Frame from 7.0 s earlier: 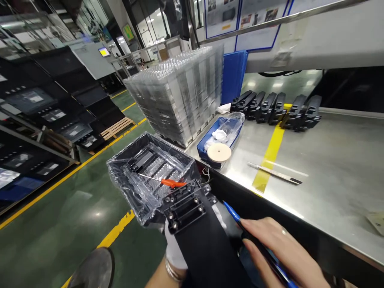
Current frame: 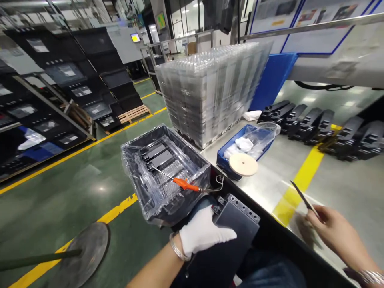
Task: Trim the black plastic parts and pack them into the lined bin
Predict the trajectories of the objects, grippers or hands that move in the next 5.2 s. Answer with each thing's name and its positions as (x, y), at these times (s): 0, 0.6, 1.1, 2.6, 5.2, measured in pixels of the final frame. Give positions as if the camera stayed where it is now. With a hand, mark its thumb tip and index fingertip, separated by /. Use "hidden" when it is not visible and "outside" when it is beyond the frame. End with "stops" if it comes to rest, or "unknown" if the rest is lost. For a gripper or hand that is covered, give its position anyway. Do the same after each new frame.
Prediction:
black plastic housing part: (225, 244) (239, 244) (221, 231) (234, 260) hidden
flat metal trimming knife: (307, 202) (277, 260) outside (269, 259) (293, 266)
left hand: (239, 236)/(236, 215) (234, 212)/(236, 220) (209, 200)/(219, 203) (245, 236)/(257, 230) unknown
right hand: (304, 207)/(305, 214) (290, 277)/(278, 254) outside (263, 251)/(266, 266) (307, 283)/(291, 270)

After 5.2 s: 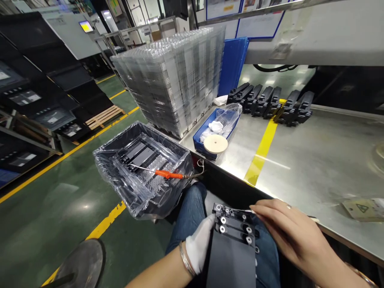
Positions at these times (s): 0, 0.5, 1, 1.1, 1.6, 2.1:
black plastic housing part: hidden hidden (230, 240) (218, 228) (207, 221) (212, 216)
flat metal trimming knife: (253, 211) (253, 207) (244, 181) (260, 190) (231, 204) (237, 200)
right hand: (262, 219)/(252, 214) (246, 207)/(249, 208) (251, 187)/(241, 184) (257, 194)/(247, 184) (240, 215)/(228, 202) (248, 210)/(235, 198)

